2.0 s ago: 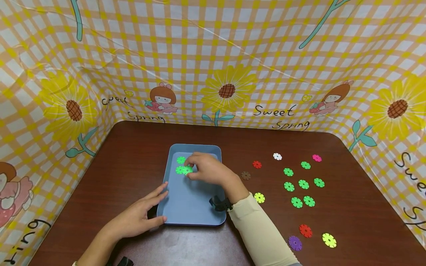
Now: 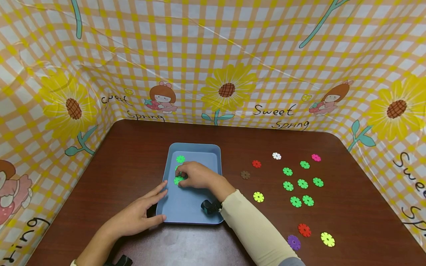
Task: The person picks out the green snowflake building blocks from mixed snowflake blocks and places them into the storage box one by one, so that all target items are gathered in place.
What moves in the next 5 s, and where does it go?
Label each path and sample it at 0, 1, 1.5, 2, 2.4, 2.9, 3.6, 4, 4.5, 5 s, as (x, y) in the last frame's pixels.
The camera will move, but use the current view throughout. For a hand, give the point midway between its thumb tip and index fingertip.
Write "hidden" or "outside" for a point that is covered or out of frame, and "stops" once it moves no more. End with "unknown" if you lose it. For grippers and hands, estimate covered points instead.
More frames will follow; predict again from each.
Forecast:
right hand: (190, 180) (190, 178) (195, 175) (213, 172) (240, 172) (275, 177) (296, 183) (295, 186) (296, 187) (294, 184)

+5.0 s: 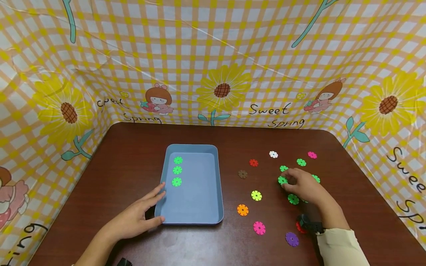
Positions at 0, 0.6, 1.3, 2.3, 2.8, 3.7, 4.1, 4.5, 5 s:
green snowflake block: (283, 180) (273, 178) (260, 180) (236, 169) (218, 168) (195, 170) (189, 172) (181, 176) (177, 185)
right hand: (290, 181) (281, 179) (269, 180) (246, 171) (229, 170) (206, 172) (199, 173) (192, 178) (188, 186)

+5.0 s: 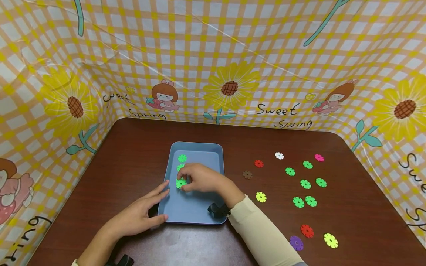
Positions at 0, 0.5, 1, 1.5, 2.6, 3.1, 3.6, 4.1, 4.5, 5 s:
right hand: (192, 185) (193, 191) (191, 192) (191, 191) (202, 180) (220, 179) (252, 184) (286, 191) (302, 196) (304, 199)

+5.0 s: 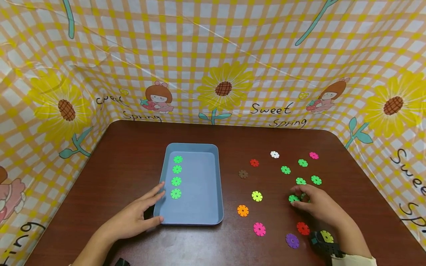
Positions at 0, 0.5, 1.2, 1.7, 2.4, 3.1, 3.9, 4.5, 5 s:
green snowflake block: (294, 199) (294, 198) (293, 198) (292, 198) (291, 198) (291, 198) (284, 195) (269, 190) (249, 187)
right hand: (299, 197) (300, 198) (299, 199) (298, 198) (297, 197) (297, 199) (290, 195) (276, 190) (258, 189)

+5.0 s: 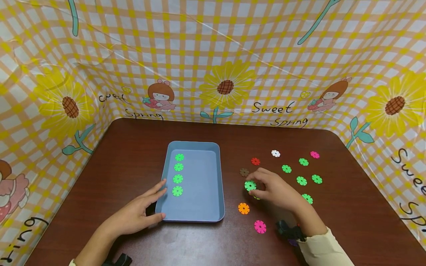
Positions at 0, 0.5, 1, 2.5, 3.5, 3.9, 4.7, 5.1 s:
green snowflake block: (250, 185) (236, 185) (216, 189) (180, 201) (176, 205) stops
right hand: (259, 188) (245, 188) (225, 191) (190, 203) (186, 206) stops

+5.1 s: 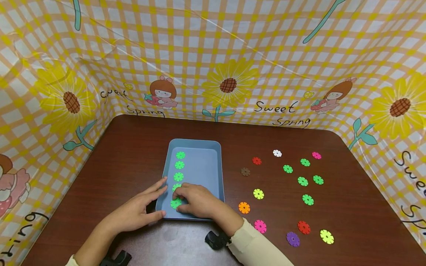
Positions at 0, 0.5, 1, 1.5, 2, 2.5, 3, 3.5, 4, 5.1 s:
right hand: (188, 204) (188, 202) (205, 186) (256, 173) (303, 177) (314, 195) (315, 199) stops

